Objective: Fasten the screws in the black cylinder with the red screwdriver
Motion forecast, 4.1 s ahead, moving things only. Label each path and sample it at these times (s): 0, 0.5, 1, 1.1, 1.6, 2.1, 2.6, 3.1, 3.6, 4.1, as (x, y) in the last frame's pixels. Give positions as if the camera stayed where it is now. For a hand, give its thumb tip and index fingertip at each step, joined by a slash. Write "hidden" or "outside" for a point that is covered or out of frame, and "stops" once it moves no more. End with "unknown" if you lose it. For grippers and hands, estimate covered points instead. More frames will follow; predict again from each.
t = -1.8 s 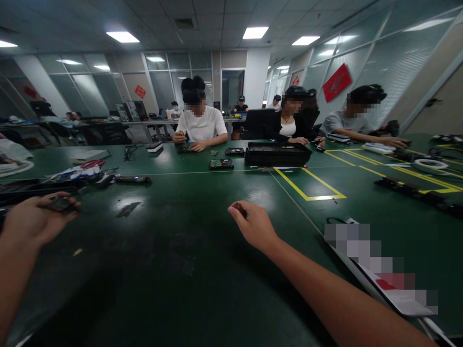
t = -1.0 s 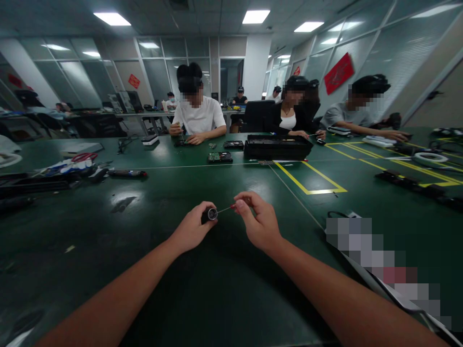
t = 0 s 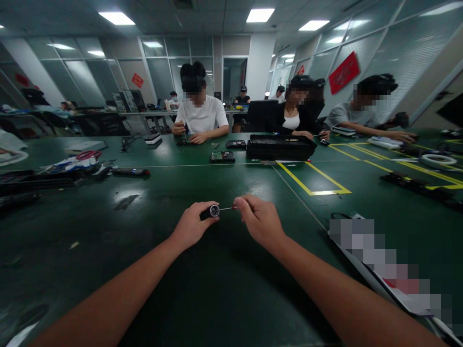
black cylinder with silver rim: (211, 212) (211, 214) (211, 214) (210, 212) (208, 210) (211, 212) (212, 214) (213, 214) (206, 205) (200, 206)
red screwdriver: (235, 207) (237, 209) (236, 209) (235, 208) (234, 206) (243, 199) (240, 203) (239, 205) (243, 198) (238, 197)
left hand: (216, 218)/(219, 204) (218, 219)/(221, 207) (217, 220)/(220, 207) (217, 219)/(219, 206) (215, 216)/(217, 204) (217, 217)/(220, 205) (219, 220)/(221, 207) (219, 221)/(222, 207) (214, 209)/(212, 197) (213, 205)/(209, 206)
right hand: (237, 201)/(232, 206) (237, 200)/(232, 200) (239, 201)/(233, 195) (240, 204)/(235, 193) (237, 202)/(236, 198) (253, 189)/(247, 194) (246, 195)/(241, 200) (244, 197)/(239, 201) (244, 194)/(240, 191) (237, 200)/(234, 189)

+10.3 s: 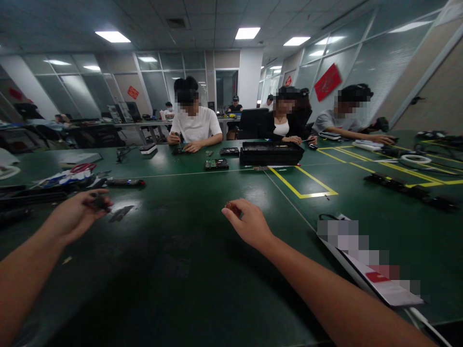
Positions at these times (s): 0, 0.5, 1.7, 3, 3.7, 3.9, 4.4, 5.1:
black cylinder with silver rim: (100, 201) (203, 210) (206, 219) (204, 219) stops
red screwdriver: (233, 208) (232, 204) (227, 208) (228, 213) stops
left hand: (98, 202)/(106, 196) (206, 218)/(206, 205) (214, 224)/(214, 212) (211, 224)/(213, 212) stops
right hand: (224, 210)/(225, 212) (224, 206)/(228, 211) (229, 203)/(227, 204) (227, 204)/(223, 199) (222, 214)/(219, 203) (224, 207)/(221, 204) (224, 207)/(221, 206) (225, 210)/(221, 202)

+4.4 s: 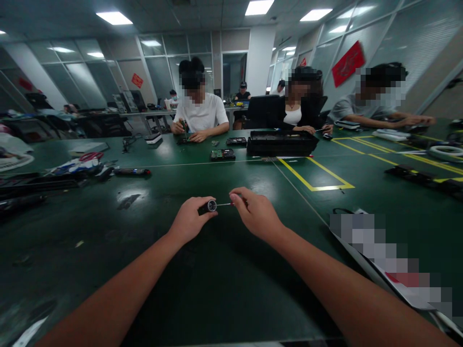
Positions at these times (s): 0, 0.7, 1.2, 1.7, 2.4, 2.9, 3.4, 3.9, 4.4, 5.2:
black cylinder with silver rim: (208, 206) (208, 208) (212, 207) (212, 209) (210, 209) (208, 207) (207, 207) (210, 209) (211, 209) (215, 216)
red screwdriver: (232, 203) (232, 203) (239, 195) (237, 197) (234, 199) (232, 202) (231, 203) (233, 198) (241, 195) (243, 193)
left hand: (215, 213)/(216, 201) (215, 213)/(217, 201) (218, 212)/(219, 199) (219, 215)/(220, 203) (218, 215)/(218, 203) (216, 213)/(216, 201) (215, 212)/(215, 201) (218, 215)/(219, 202) (218, 214)/(218, 203) (222, 218)/(223, 211)
right hand: (232, 198)/(228, 196) (232, 200)/(228, 192) (246, 183)/(242, 189) (241, 187)/(238, 192) (234, 197)/(231, 195) (232, 200)/(226, 194) (232, 198)/(227, 198) (236, 191)/(235, 194) (244, 185)/(241, 192) (237, 192)/(233, 187)

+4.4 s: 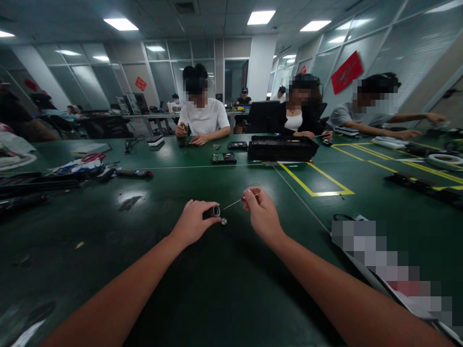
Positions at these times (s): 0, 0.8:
left hand: (219, 217)/(219, 206) (223, 222)/(224, 215)
right hand: (246, 190)/(242, 196) (239, 196)/(235, 191)

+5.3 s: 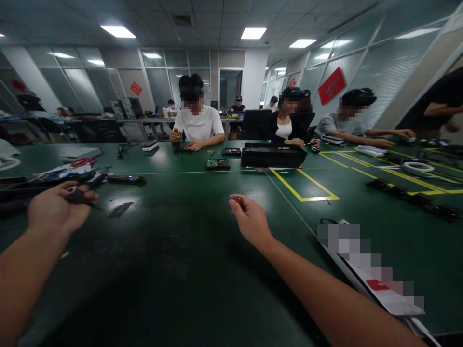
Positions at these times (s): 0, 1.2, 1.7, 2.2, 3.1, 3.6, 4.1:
black cylinder with silver rim: (80, 197) (205, 217) (206, 219) (207, 219) (202, 217) stops
red screwdriver: (237, 203) (229, 208) (233, 206) (232, 206) (226, 213) stops
left hand: (90, 190)/(87, 184) (210, 223)/(214, 210) (212, 225)/(215, 210) (212, 225)/(216, 211) (208, 221)/(211, 209) stops
right hand: (232, 201)/(228, 199) (231, 202)/(229, 203) (234, 195)/(235, 206) (233, 197)/(234, 205) (228, 206)/(222, 206) (231, 203)/(224, 206) (228, 207)/(226, 204)

